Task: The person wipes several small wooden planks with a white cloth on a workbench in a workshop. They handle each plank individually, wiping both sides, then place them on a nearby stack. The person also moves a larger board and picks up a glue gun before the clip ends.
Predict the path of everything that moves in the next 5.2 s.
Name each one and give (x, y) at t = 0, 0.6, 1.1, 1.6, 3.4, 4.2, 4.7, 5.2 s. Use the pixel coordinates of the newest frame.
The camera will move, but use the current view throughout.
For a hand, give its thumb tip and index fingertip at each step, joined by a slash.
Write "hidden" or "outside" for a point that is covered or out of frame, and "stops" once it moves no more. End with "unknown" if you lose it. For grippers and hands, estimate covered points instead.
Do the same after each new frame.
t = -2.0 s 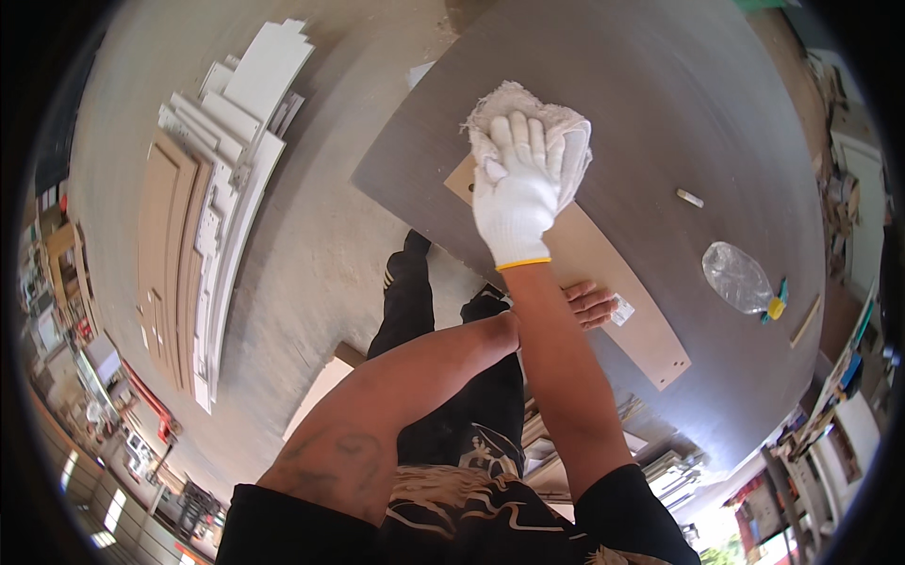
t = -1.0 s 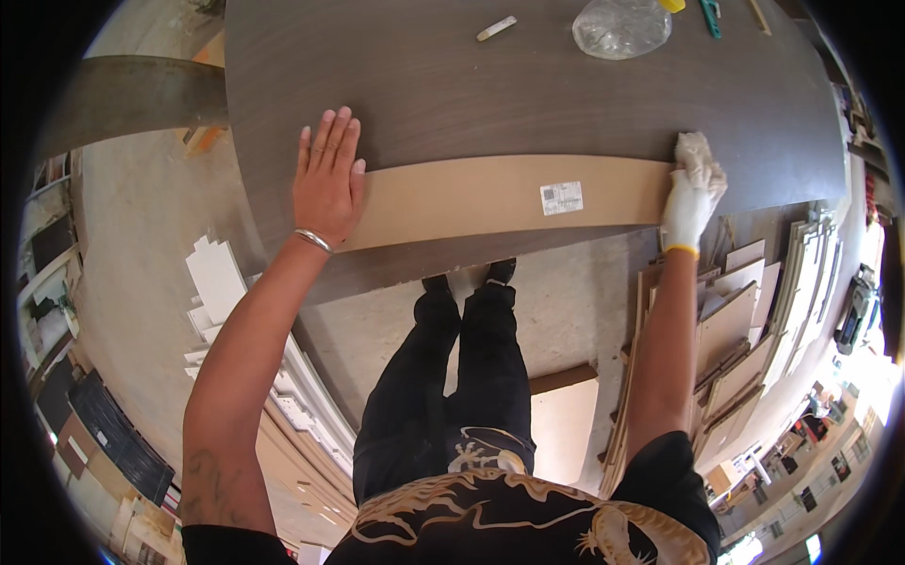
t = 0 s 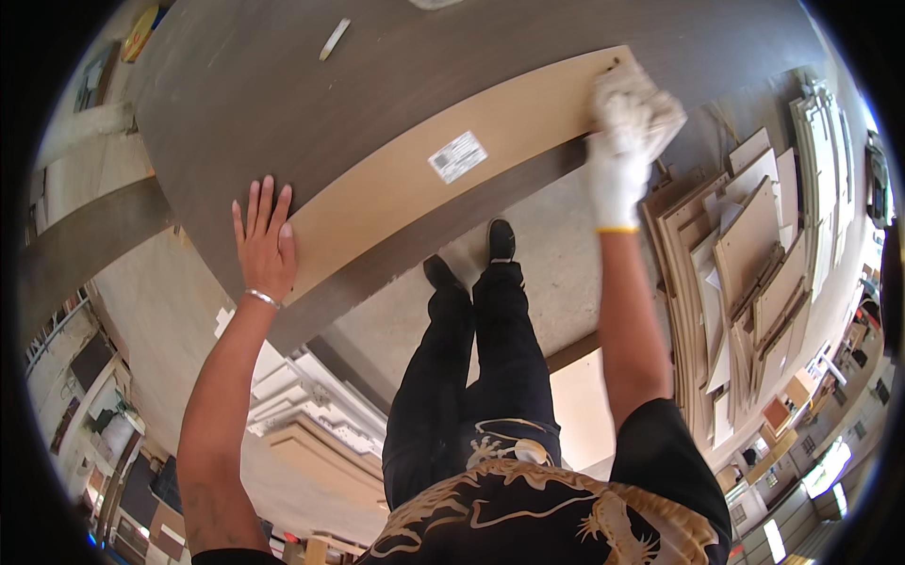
narrow tan wooden plank: (431, 172) (431, 172) (458, 132) (452, 152) (458, 160) (450, 189) (417, 206) (420, 175)
white cloth: (639, 105) (497, 107) (686, 190) (632, 244) (616, 73) (527, 83) (439, 125) (343, 312)
left hand: (283, 223)/(287, 184) (276, 232)/(276, 192) (459, 197)/(419, 124) (393, 207)/(380, 181) (403, 199)/(388, 161) (399, 198)/(366, 159) (479, 238)/(469, 197) (505, 211)/(490, 175)
right hand: (578, 141)/(578, 105) (518, 98)/(516, 88) (703, 207)/(694, 187) (657, 258)/(642, 239) (575, 105)/(584, 77) (497, 122)/(481, 93) (488, 182)/(449, 176) (378, 322)/(373, 328)

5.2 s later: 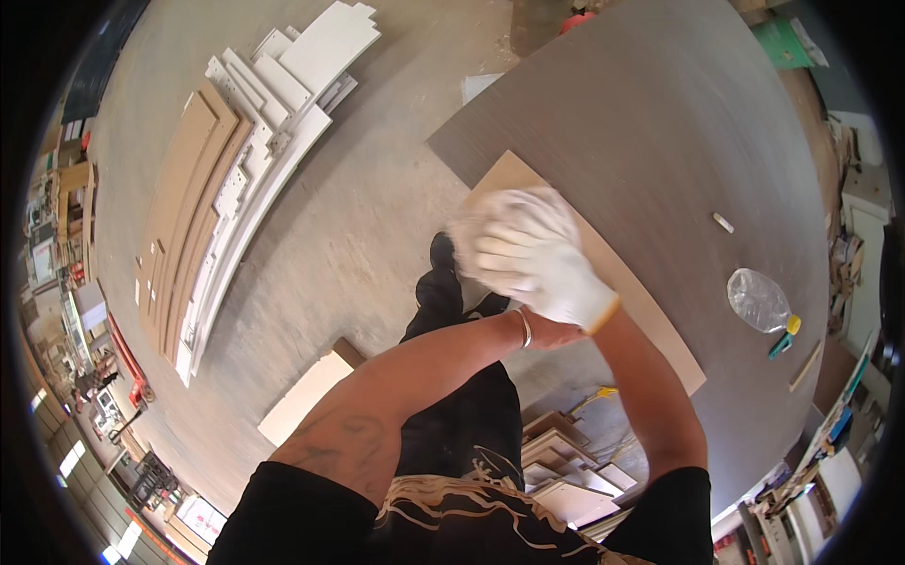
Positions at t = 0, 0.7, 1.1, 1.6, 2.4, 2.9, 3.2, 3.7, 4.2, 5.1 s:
narrow tan wooden plank: (598, 261) (595, 256) (582, 256) (606, 292) (591, 281) (576, 262) (586, 281) (600, 279) (562, 283) (212, 243)
white cloth: (512, 229) (499, 148) (718, 180) (577, 270) (493, 210) (588, 305) (502, 219) (652, 444) (608, 406) (422, 189)
left hand: (582, 337)/(604, 318) (592, 334)/(620, 317) (585, 336)/(615, 323) (530, 185)/(558, 161) (501, 162)/(540, 177) (505, 168)/(541, 182) (485, 153)/(528, 168) (521, 209)/(571, 174) (499, 276)/(521, 248) (216, 264)/(222, 269)
right hand: (514, 273)/(501, 265) (471, 194)/(463, 172) (763, 229)/(744, 189) (526, 289)/(535, 263) (432, 241)/(448, 208) (532, 314)/(547, 292) (450, 252)/(464, 216) (650, 449)/(659, 446) (613, 414)/(618, 399) (423, 183)/(434, 167)

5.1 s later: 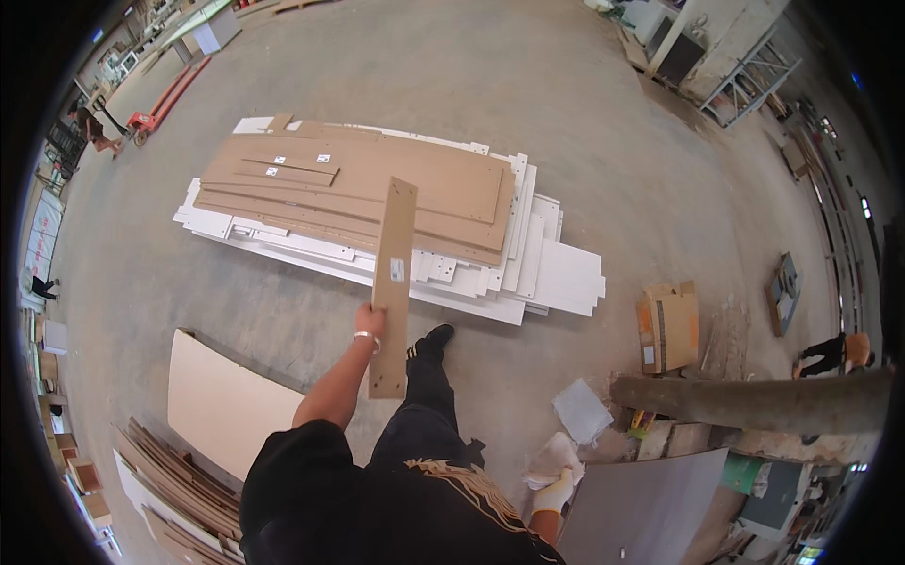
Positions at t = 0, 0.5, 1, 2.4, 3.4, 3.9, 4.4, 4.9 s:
narrow tan wooden plank: (393, 282) (413, 207) (416, 194) hidden hidden hidden hidden hidden
white cloth: (554, 460) (546, 445) (528, 423) (344, 487) outside (571, 541) (604, 508) hidden
left hand: (383, 304)/(378, 308) (417, 214)/(420, 217) (426, 219)/(430, 223) (505, 479)/(502, 477) outside (582, 538)/(584, 535) (605, 519)/(614, 515) outside
right hand: (564, 465)/(565, 455) (565, 445)/(563, 445) (544, 431)/(554, 431) (324, 494)/(337, 496) outside outside (382, 519)/(380, 515) (377, 464)/(374, 461)

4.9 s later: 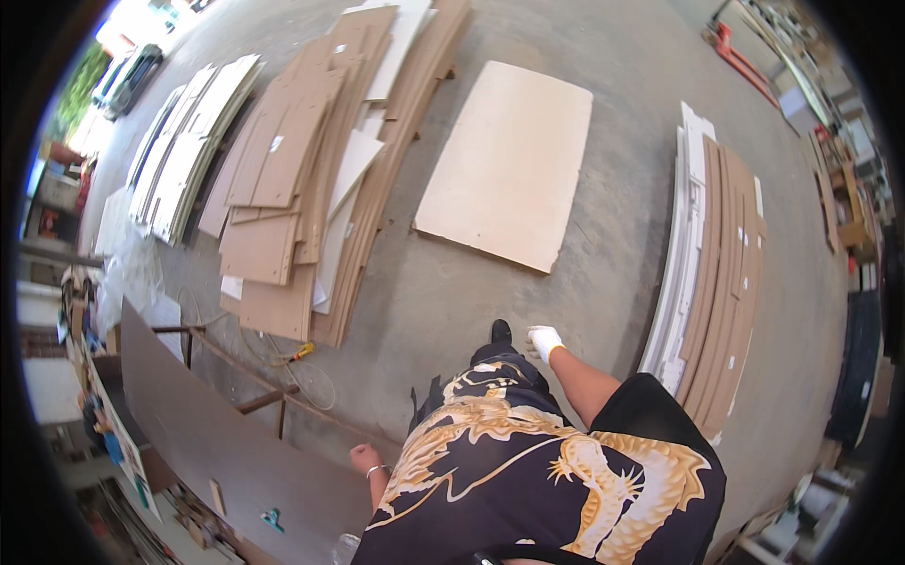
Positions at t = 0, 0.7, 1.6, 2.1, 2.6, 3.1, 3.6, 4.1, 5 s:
large cream board: (509, 162) (509, 162) (539, 226) (567, 228) (573, 209) (581, 205) (544, 153) (544, 153) hidden
left hand: (367, 442)/(364, 447) (392, 347)/(386, 346) (447, 245)/(426, 252) (460, 277)/(441, 275) (485, 280)/(467, 277) (480, 280)/(461, 275) (520, 324)/(513, 322) (364, 260)/(375, 274) (483, 353)/(488, 351)
right hand: (528, 333)/(525, 327) (557, 364)/(554, 364) (603, 248)/(600, 256) (607, 315)/(602, 319) (624, 313)/(620, 313) (617, 317)/(612, 320) (565, 313)/(563, 315) (459, 246)/(455, 250) (394, 216)/(398, 219)

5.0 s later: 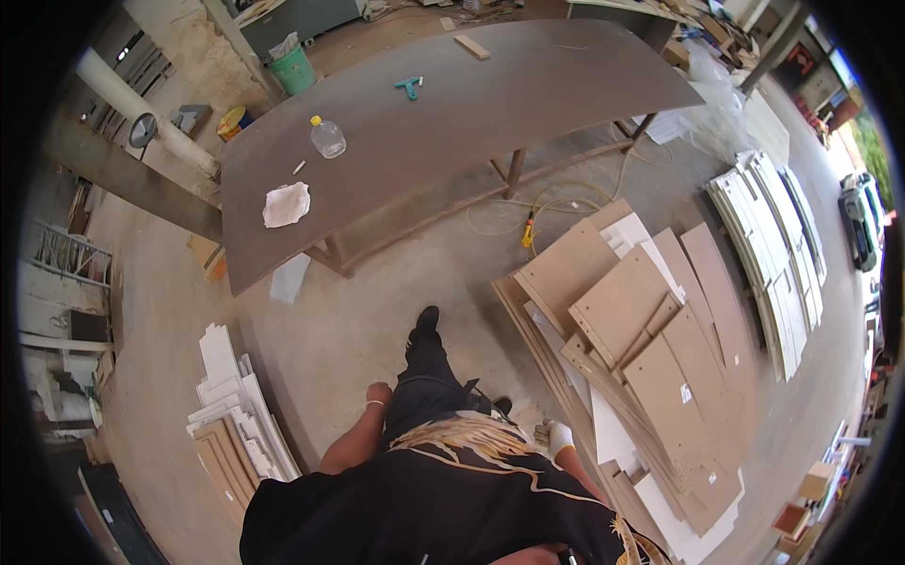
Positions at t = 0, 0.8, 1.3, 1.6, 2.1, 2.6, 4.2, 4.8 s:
clear plastic bottle with yellow cap: (327, 137) (324, 144) (327, 120) (320, 117) (366, 117) (376, 105) stops
yellow air gun with hose: (527, 234) (527, 234) (527, 234) (515, 223) (481, 194) (446, 159) (467, 234) (351, 155)
left hand: (390, 386)/(389, 389) (321, 145)/(294, 153) (327, 109)/(306, 116) (328, 111)/(303, 122) (365, 145)/(347, 134) (451, 217)/(456, 210) (317, 190)/(312, 182) (308, 202)/(303, 198)
right hand: (545, 420)/(540, 419) (498, 269)/(490, 270) (520, 257)/(525, 263) (506, 253)/(509, 261) (476, 224)/(472, 223) (479, 194)/(476, 187) (482, 263)/(484, 261) (370, 181)/(377, 187)

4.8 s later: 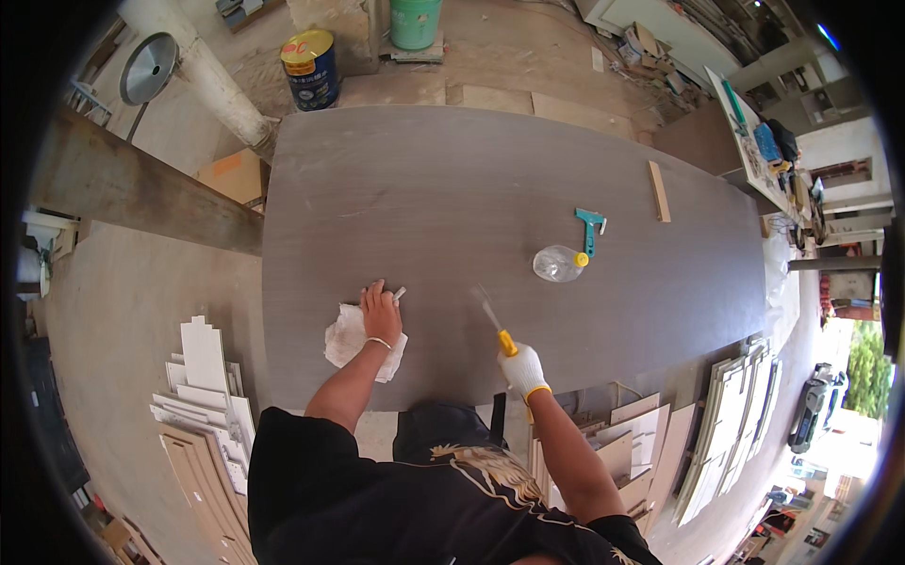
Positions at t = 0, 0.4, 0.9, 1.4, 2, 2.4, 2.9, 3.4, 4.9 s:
white cloth: (361, 340) (392, 300) (457, 300) (479, 301) (474, 251) (468, 229) (468, 229) (468, 229) (451, 191)
clear plastic bottle with yellow cap: (559, 263) (559, 263) (559, 263) (559, 263) (559, 263) (549, 256) (538, 209) (531, 205) (531, 205)
yellow air gun with hose: (506, 342) (513, 418) (525, 468) (532, 493) (525, 499) (522, 508) (527, 499) (539, 491) (534, 505)
small white stick: (399, 292) (444, 263) (517, 300) (538, 285) (538, 284) (538, 284) (538, 284) (530, 276) (516, 223)
left hand: (396, 300)/(391, 295) (435, 274)/(431, 267) (503, 304)/(503, 295) (520, 285)/(520, 278) (472, 290)/(486, 268) (528, 266)/(514, 219) (533, 215)/(517, 187) (514, 272)/(516, 257) (452, 216)/(446, 199)
right hand: (500, 356)/(501, 359) (502, 426)/(504, 422) (504, 476)/(504, 462) (503, 488)/(506, 478) (494, 491)/(498, 483) (486, 500)/(493, 490) (483, 478)/(489, 470) (493, 477)/(500, 466) (495, 499)/(499, 490)

